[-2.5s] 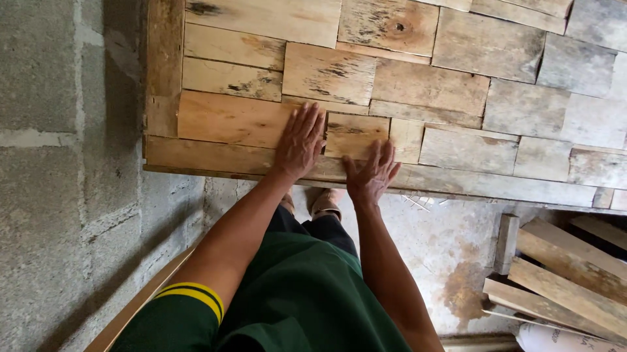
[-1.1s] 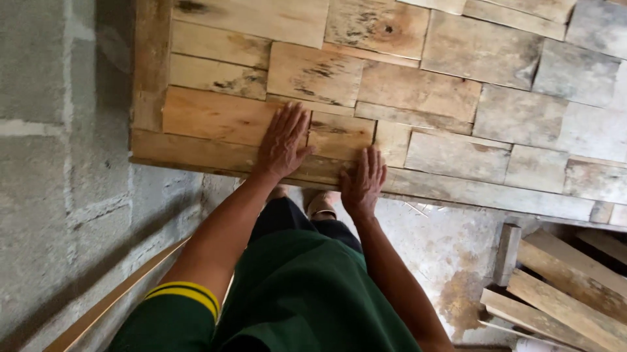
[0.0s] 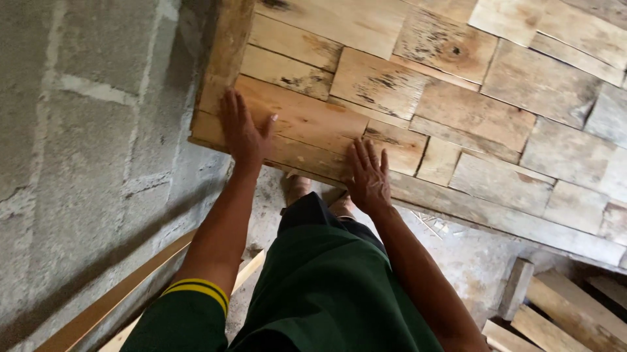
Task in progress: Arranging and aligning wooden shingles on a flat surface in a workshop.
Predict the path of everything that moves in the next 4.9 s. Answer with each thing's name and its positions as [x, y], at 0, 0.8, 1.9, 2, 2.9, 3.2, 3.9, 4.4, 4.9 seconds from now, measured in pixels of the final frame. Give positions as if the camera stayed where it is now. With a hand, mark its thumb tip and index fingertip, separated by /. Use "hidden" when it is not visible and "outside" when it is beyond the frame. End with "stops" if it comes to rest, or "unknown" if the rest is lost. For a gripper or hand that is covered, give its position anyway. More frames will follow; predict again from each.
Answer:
left hand: [276, 115]/[235, 90] [363, 143]/[365, 116] [370, 146]/[367, 115] [371, 146]/[366, 116] [368, 142]/[366, 116] [366, 138]/[363, 115] [360, 143]/[365, 116] [364, 147]/[370, 120] [380, 160]/[380, 126]
right hand: [346, 179]/[354, 144] [393, 174]/[417, 152] [393, 174]/[415, 152] [393, 173]/[415, 152] [368, 135]/[377, 109] [366, 133]/[377, 108] [383, 151]/[402, 125] [390, 171]/[418, 153] [440, 178]/[467, 160]

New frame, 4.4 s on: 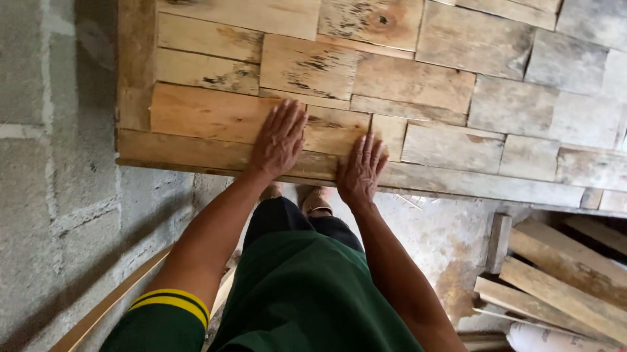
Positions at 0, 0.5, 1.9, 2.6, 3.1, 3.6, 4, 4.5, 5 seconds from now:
left hand: [305, 139]/[306, 110] [323, 149]/[314, 115] [363, 159]/[372, 137] [357, 159]/[364, 135] [195, 126]/[152, 113] [187, 121]/[143, 108] [187, 121]/[141, 107] [192, 122]/[148, 105] [192, 119]/[152, 105]
right hand: [339, 159]/[364, 136] [391, 157]/[414, 135] [401, 150]/[407, 141] [401, 153]/[409, 144] [378, 159]/[385, 146] [339, 156]/[345, 144] [316, 162]/[321, 142] [279, 134]/[290, 98] [276, 135]/[287, 100]

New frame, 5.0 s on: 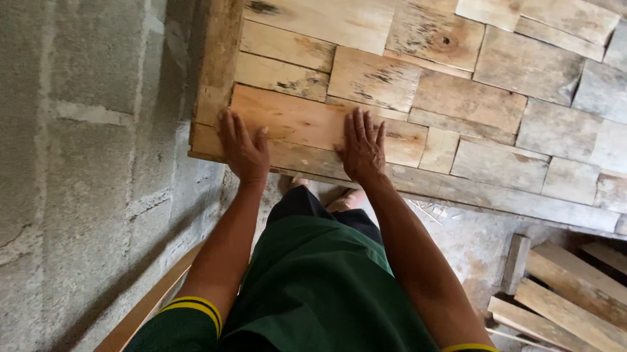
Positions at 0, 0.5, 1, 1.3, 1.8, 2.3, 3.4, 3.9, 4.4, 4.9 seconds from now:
left hand: [265, 127]/[233, 111] [295, 135]/[269, 118] [451, 183]/[460, 161] [464, 172]/[470, 149] [469, 171]/[475, 150] [471, 179]/[475, 149] [460, 198]/[460, 167] [414, 179]/[402, 154] [397, 205]/[402, 182] [321, 197]/[315, 175]
right hand: [336, 146]/[351, 115] [413, 190]/[438, 168] [517, 190]/[554, 179] [512, 194]/[545, 185] [519, 191]/[550, 183] [539, 186]/[556, 178] [486, 167]/[504, 144] [489, 170]/[503, 148] [403, 227]/[412, 199] [352, 210]/[362, 184]

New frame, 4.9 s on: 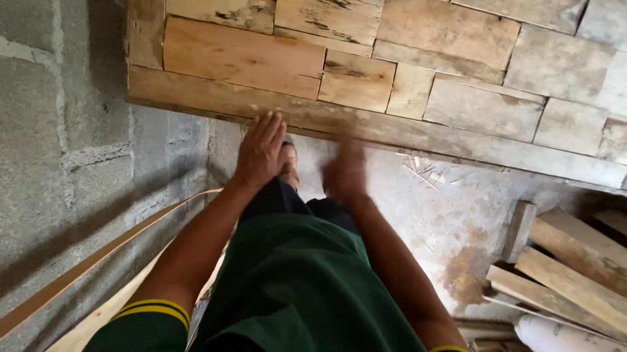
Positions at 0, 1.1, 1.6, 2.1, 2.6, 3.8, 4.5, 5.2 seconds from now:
left hand: [290, 147]/[282, 121] [232, 127]/[208, 99] [199, 101]/[150, 81] [240, 121]/[221, 89] [265, 137]/[246, 102] [275, 137]/[245, 119] [232, 71]/[184, 59] [207, 17]/outside
right hand: [328, 166]/[341, 137] [298, 146]/[316, 110] [297, 152]/[317, 112] [260, 157]/[260, 119] [387, 165]/[409, 136] [480, 179]/[512, 162] [355, 136]/[366, 93] [342, 103]/[360, 65]

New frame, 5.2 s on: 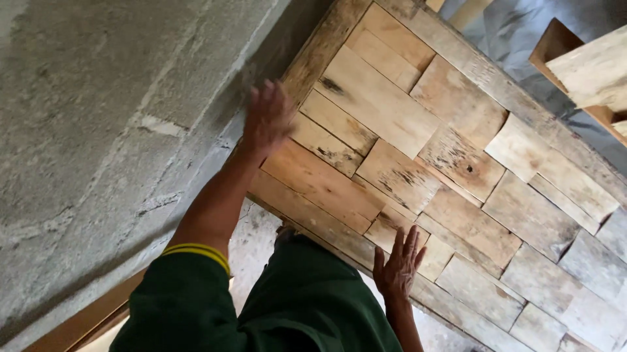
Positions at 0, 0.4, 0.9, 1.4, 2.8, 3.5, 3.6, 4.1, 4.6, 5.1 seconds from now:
left hand: [303, 138]/[292, 98] [313, 74]/[285, 41] [379, 144]/[395, 103] [408, 161]/[420, 123] [368, 55]/[364, 15] [349, 138]/[349, 95] [351, 139]/[350, 98] [343, 127]/[351, 99] [348, 129]/[353, 101] [398, 206]/[418, 178]
right hand: [378, 247]/[402, 227] [384, 266]/[412, 252] [381, 250]/[409, 238] [383, 239]/[413, 231] [391, 140]/[415, 122] [394, 133]/[419, 116] [393, 134]/[418, 116] [371, 134]/[391, 111] [387, 148]/[415, 132] [419, 206]/[433, 187]

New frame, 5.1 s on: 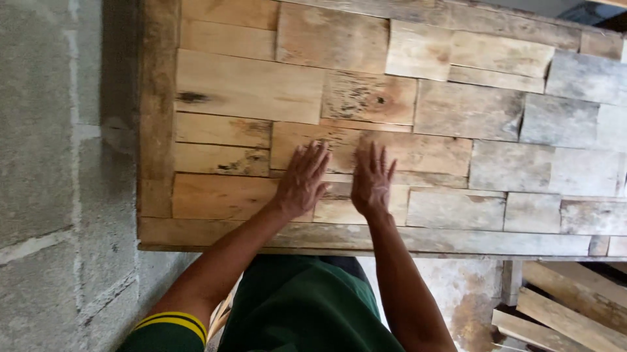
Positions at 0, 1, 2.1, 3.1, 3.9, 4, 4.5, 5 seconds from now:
left hand: [331, 186]/[331, 151] [344, 177]/[344, 148] [352, 177]/[356, 155] [358, 178]/[363, 156] [379, 187]/[372, 154] [396, 183]/[389, 152] [496, 148]/[487, 121] [496, 146]/[491, 120]
right hand: [358, 171]/[359, 146] [353, 169]/[356, 144] [380, 171]/[391, 144] [398, 220]/[414, 193] [428, 255]/[447, 226] [456, 228]/[483, 204] [521, 143]/[539, 126] [510, 108]/[527, 84]

